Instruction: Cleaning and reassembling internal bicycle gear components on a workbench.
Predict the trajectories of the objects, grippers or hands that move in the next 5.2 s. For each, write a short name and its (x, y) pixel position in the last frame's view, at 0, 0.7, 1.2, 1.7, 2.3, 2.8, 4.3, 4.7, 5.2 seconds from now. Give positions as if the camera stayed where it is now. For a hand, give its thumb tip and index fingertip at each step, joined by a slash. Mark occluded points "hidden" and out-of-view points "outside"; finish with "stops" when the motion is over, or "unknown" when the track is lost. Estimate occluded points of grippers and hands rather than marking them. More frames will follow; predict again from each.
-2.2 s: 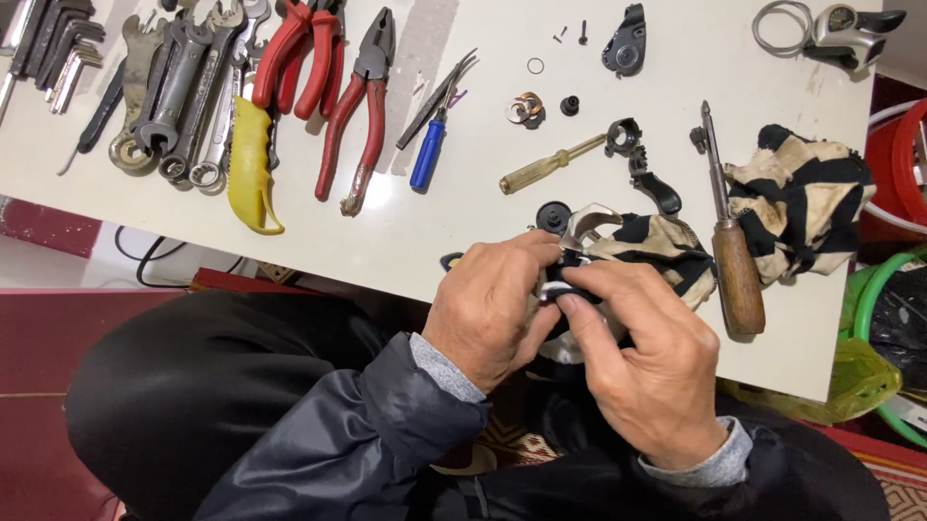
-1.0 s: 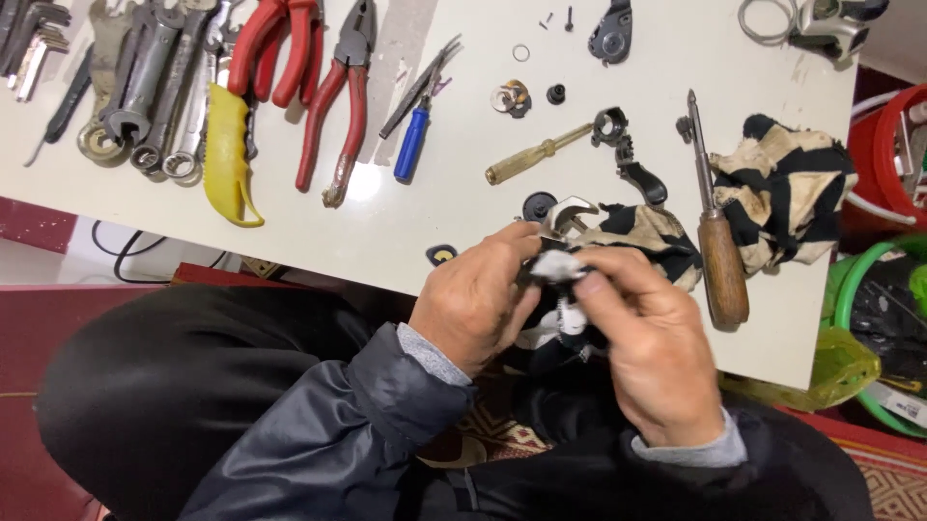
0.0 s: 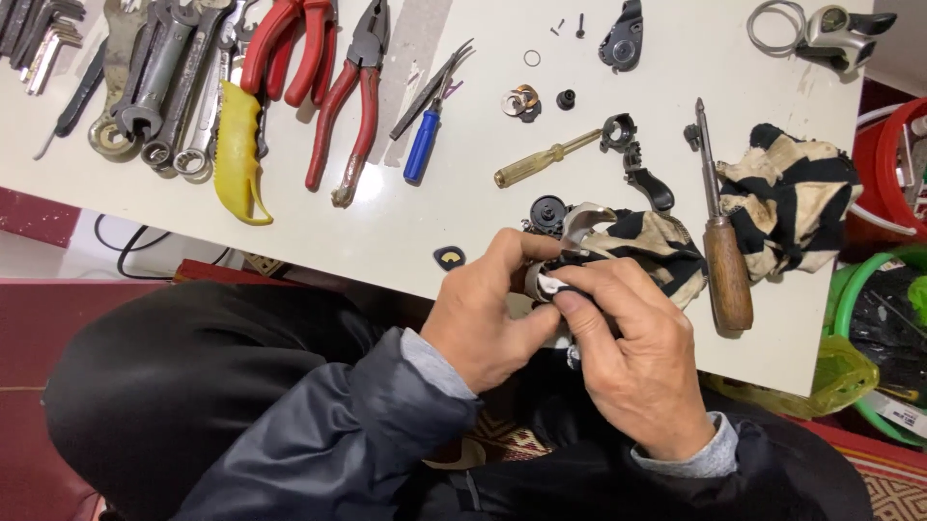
silver shifter lever with ring: (568, 246) (597, 274) (614, 266) (627, 281) (628, 298) (624, 294) (558, 232) (578, 243) (569, 251)
black and white striped cloth: (565, 326) (557, 332) (594, 335) (592, 339) (585, 346) (582, 345) (595, 315) (587, 325) (604, 322)
left hand: (554, 308)/(556, 252) (569, 300)/(569, 239) (583, 302)/(568, 232) (599, 306)/(567, 227) (593, 309)/(580, 235) (582, 303)/(588, 243) (542, 247)/(567, 231) (559, 263)/(573, 235) (551, 259)/(574, 248)
right hand: (568, 293)/(555, 275) (576, 303)/(565, 282) (612, 300)/(602, 253) (612, 303)/(609, 280) (604, 328)/(600, 278) (601, 326)/(602, 277) (636, 293)/(647, 262) (609, 277)/(624, 246) (640, 267)/(661, 254)

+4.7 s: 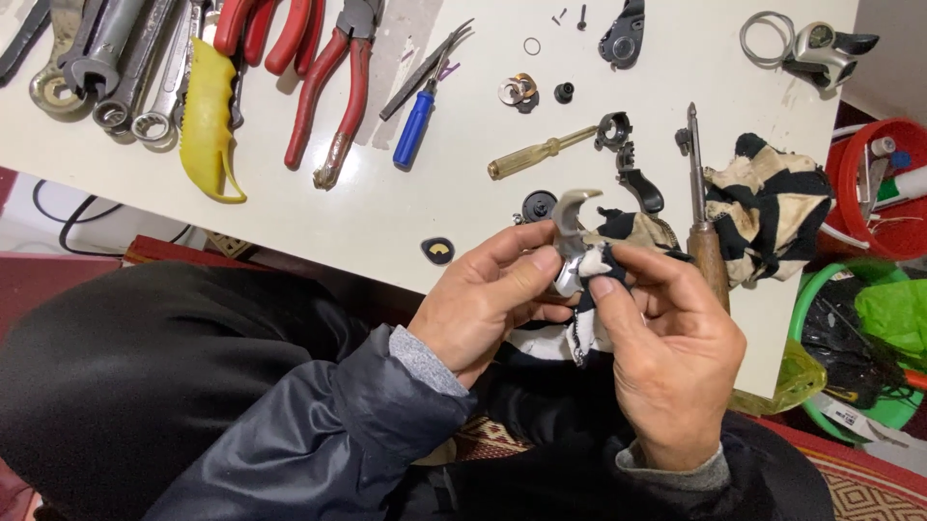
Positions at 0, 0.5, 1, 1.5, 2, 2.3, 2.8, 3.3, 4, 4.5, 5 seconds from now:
silver shifter lever with ring: (571, 240) (560, 248) (572, 277) (581, 295) (569, 278) (586, 278) (584, 266) (587, 265) (581, 268) (572, 255) (589, 234)
black and white striped cloth: (577, 324) (593, 322) (608, 323) (600, 331) (607, 309) (620, 306) (590, 323) (588, 325) (585, 336) (596, 319) (594, 316)
left hand: (552, 260)/(565, 231) (543, 255)/(564, 245) (539, 256)/(575, 248) (572, 287)/(590, 249) (556, 270)/(570, 245) (567, 280)/(590, 249) (559, 265)/(582, 246) (574, 281)/(586, 242) (596, 317)/(581, 253) (593, 298)/(574, 244) (566, 254)/(584, 230)
right hand: (602, 277)/(618, 246) (633, 268)/(654, 256) (622, 275)/(627, 257) (615, 267)/(616, 261) (638, 259)/(656, 242) (655, 250)/(674, 238) (592, 284)/(597, 276) (605, 267)/(607, 260) (599, 275)/(597, 270) (628, 272)/(632, 266) (619, 274)/(634, 246)

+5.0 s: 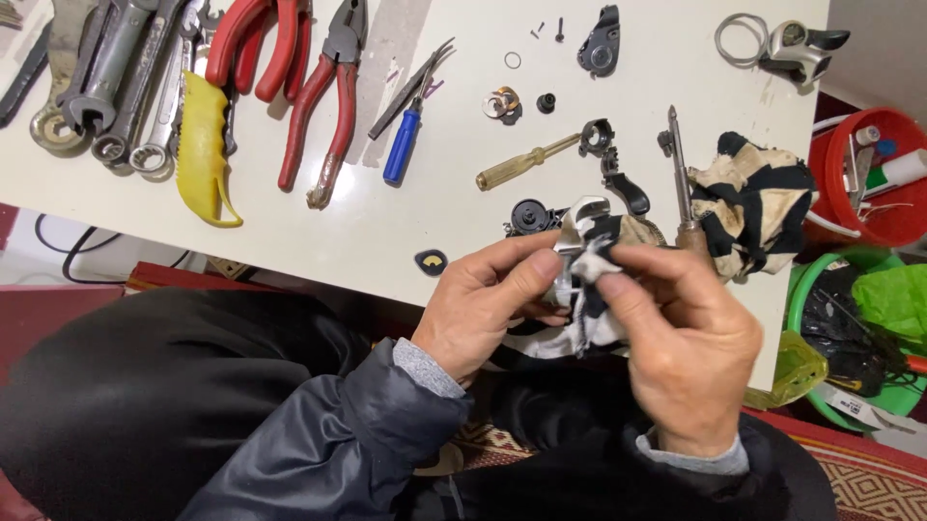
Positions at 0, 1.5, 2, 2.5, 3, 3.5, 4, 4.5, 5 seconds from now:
silver shifter lever with ring: (574, 239) (590, 81) (583, 96) (620, 96) (619, 111) (635, 107) (646, 130) (634, 84) (628, 65)
black and white striped cloth: (582, 318) (609, 239) (578, 261) (579, 265) (561, 273) (570, 275) (571, 273) (585, 270) (599, 265)
left hand: (552, 259)/(570, 235) (580, 94)/(603, 56) (573, 120)/(582, 87) (601, 127)/(621, 89) (589, 143)/(604, 109) (610, 132)/(622, 97) (619, 147)/(633, 97) (607, 101)/(612, 33) (599, 83)/(601, 14)
right hand: (604, 276)/(616, 248) (715, 125)/(737, 109) (610, 154)/(618, 141) (650, 111)/(655, 108) (600, 166)/(590, 141) (622, 157)/(611, 142) (622, 158)/(609, 145) (611, 198)/(603, 168) (646, 189)/(674, 154)

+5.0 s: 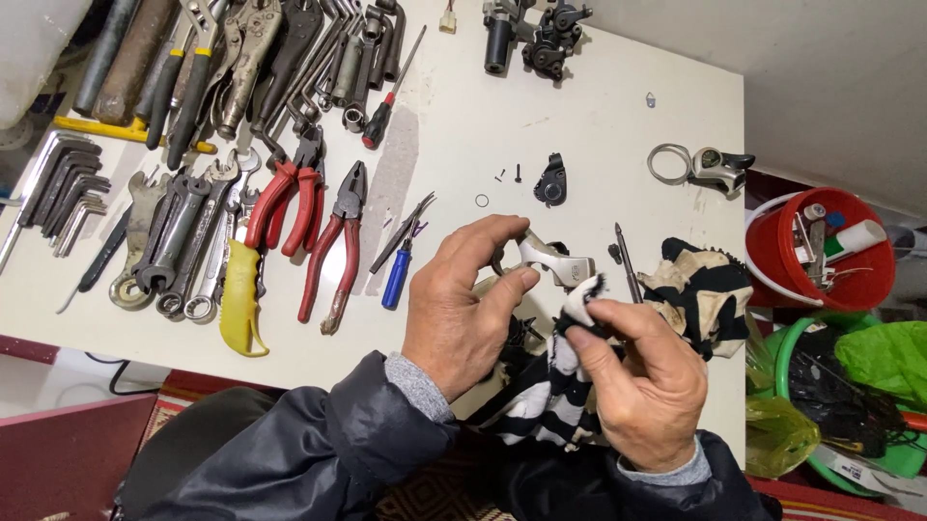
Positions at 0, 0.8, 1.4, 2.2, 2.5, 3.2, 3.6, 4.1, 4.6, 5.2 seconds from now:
silver shifter lever with ring: (545, 256) (502, 214) (465, 244) (430, 270) (482, 311) (557, 329) (560, 304) (557, 290) stops
black and white striped cloth: (553, 384) (488, 417) (380, 462) (431, 419) stops
left hand: (527, 269)/(523, 224) (493, 232)/(500, 214) (450, 249)/(468, 246) (424, 266)/(430, 274) (464, 316)/(481, 298) (523, 299)/(533, 297) (519, 285)/(532, 270) (515, 272)/(524, 262) (510, 266)/(522, 259) (516, 251)/(529, 259)
right hand: (576, 331)/(592, 307) (472, 420)/(459, 400) (381, 477)/(369, 461) (489, 453)/(484, 430) (572, 373)/(572, 334) (594, 323)/(605, 287) (596, 309)/(617, 277) (596, 286)/(612, 259) (584, 296)/(605, 265) (586, 284)/(607, 268)

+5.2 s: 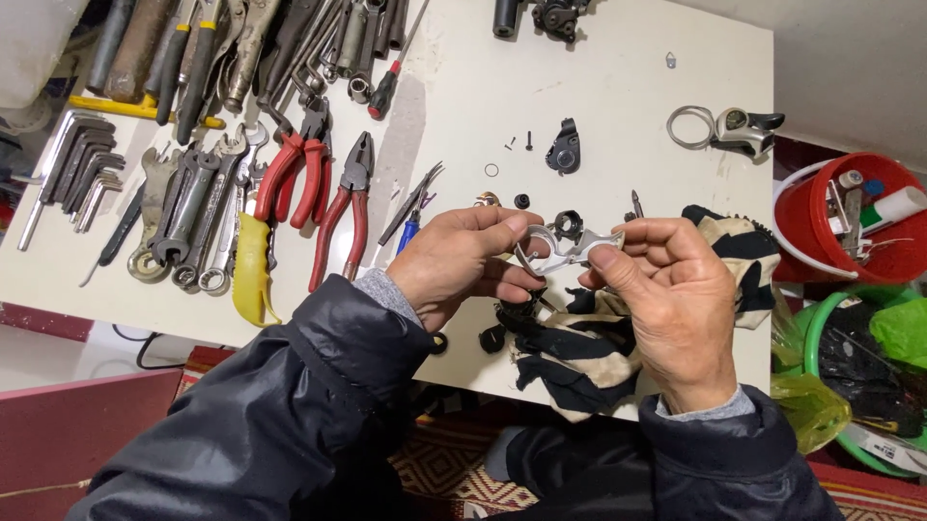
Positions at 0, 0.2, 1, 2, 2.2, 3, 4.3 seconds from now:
silver shifter lever with ring: (568, 250) (567, 251) (499, 274) (451, 254) (451, 252) (448, 254) (453, 308)
small black cap with yellow insert: (437, 343) (437, 343) (437, 343) (437, 343) (432, 344) (455, 321) (480, 289)
left hand: (523, 217)/(538, 227) (522, 218)/(537, 229) (462, 241)/(478, 245) (405, 228)/(423, 227) (406, 228)/(424, 226) (404, 228)/(421, 223) (430, 285)/(432, 279)
right hand: (597, 249)/(619, 233) (596, 247)/(618, 232) (519, 288)/(537, 266) (440, 362)/(453, 349) (438, 360)/(445, 337) (466, 324)/(466, 323) (497, 291)/(485, 298)

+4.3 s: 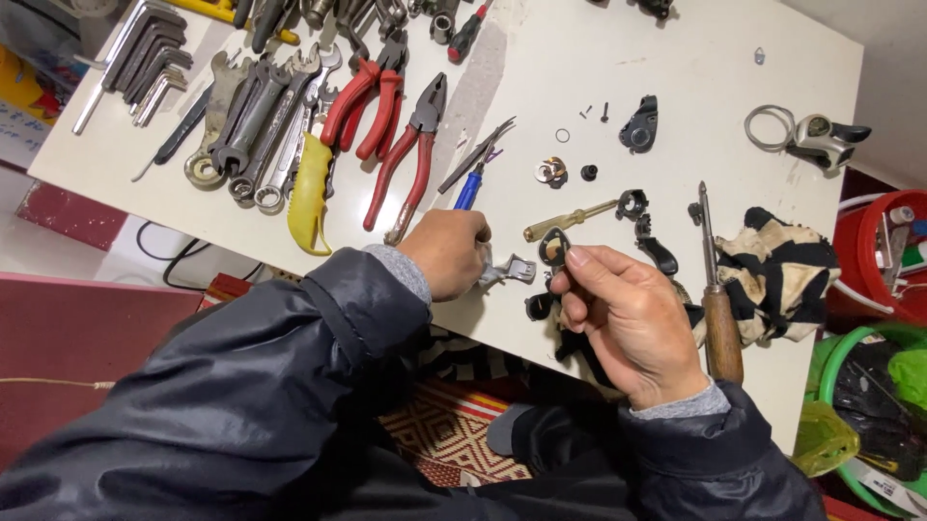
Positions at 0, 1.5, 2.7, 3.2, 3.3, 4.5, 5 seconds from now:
black and white striped cloth: (463, 357) (463, 357) (463, 357) (463, 357) (463, 357) (440, 364) (443, 370)
small black cap with yellow insert: (553, 247) (560, 249) (561, 253) (563, 259) (562, 258) (558, 219) (574, 171)
left hand: (484, 243)/(484, 239) (563, 226)/(563, 232) (551, 263)/(557, 243) (561, 256)/(555, 251) (555, 261)/(557, 250) (552, 234)/(568, 205) (565, 189)/(578, 153)
right hand: (572, 252)/(557, 257) (577, 248)/(561, 263) (565, 264)/(572, 231) (564, 266)/(568, 234) (563, 267)/(566, 234) (444, 385)/(448, 385) unknown

